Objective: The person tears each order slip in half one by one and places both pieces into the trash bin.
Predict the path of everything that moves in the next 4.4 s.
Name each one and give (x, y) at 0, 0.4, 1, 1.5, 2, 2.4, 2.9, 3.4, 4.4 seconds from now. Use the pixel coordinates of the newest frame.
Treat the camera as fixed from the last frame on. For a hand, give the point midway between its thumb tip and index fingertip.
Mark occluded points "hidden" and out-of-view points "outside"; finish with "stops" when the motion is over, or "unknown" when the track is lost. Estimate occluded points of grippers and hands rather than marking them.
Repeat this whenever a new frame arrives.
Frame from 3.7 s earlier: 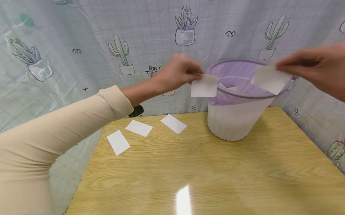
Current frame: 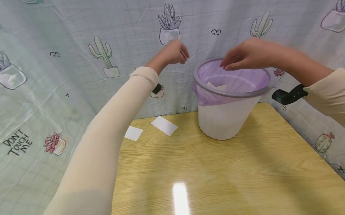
left hand: (185, 60) (167, 73) (162, 87) (161, 101) (160, 119) (160, 123) (160, 128) (161, 128) (163, 124)
right hand: (223, 68) (214, 79) (189, 97) (175, 115) (170, 125) (166, 127) (166, 132) (168, 131) (168, 124)

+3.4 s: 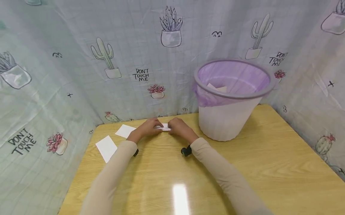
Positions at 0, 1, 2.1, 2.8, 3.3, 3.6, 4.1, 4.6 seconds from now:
white order slip: (164, 127) (166, 126) (169, 126) (173, 125) (176, 128) (180, 131) (188, 132) (191, 120)
left hand: (162, 129) (164, 125) (167, 119) (170, 116) (171, 119) (176, 126) (179, 124) (180, 110)
right hand: (169, 132) (168, 125) (170, 119) (175, 116) (177, 119) (182, 127) (196, 122) (199, 108)

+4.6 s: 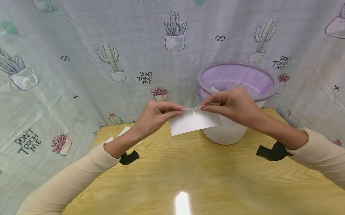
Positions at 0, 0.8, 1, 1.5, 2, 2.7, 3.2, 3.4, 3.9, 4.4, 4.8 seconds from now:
white order slip: (195, 121) (198, 112) (199, 112) (185, 115) (187, 111) (200, 95) (203, 86) (205, 83) (208, 75) (213, 62) (221, 58)
torn white slip half: hidden hidden hidden (227, 95) (230, 97) (241, 90) (248, 79) (248, 75) (253, 70) (254, 60) (256, 56)
left hand: (183, 112) (186, 108) (186, 107) (184, 106) (188, 102) (201, 84) (207, 76) (210, 72) (214, 63) (217, 51) (225, 47)
right hand: (203, 110) (214, 103) (217, 103) (233, 91) (234, 90) (241, 81) (248, 68) (248, 63) (253, 58) (256, 48) (256, 42)

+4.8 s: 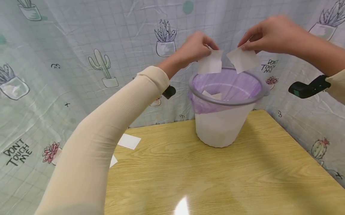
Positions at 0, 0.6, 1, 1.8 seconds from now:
white order slip: (210, 62) (217, 60) (220, 67) hidden
torn white slip half: (243, 59) (240, 62) (239, 72) hidden
left hand: (213, 51) (220, 47) (227, 47) (207, 57)
right hand: (242, 47) (238, 51) (239, 52) (228, 60)

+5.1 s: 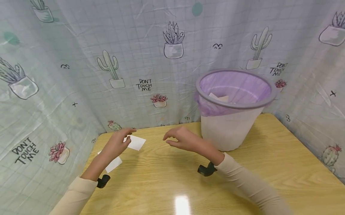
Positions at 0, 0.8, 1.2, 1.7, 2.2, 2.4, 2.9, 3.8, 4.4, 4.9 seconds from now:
white order slip: (135, 142) (131, 140) (132, 141) (141, 144) (145, 141) (145, 141) (148, 142) (156, 138) (164, 136) (170, 134)
left hand: (132, 134) (124, 142) (127, 142) (140, 148) (141, 146) (141, 146) (144, 142) (152, 132) (158, 130) (164, 127)
right hand: (164, 142) (138, 145) (137, 146) (147, 147) (147, 145) (147, 145) (151, 142) (158, 132) (166, 129) (170, 127)

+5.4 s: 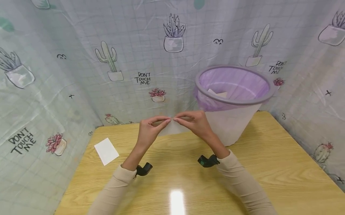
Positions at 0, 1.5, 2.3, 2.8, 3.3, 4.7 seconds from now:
white order slip: (173, 127) (182, 126) (187, 124) (187, 124) (185, 126) (174, 117)
left hand: (169, 120) (174, 119) (172, 118) (171, 118) (168, 119) (169, 110)
right hand: (174, 120) (189, 118) (198, 117) (199, 115) (198, 118) (236, 104)

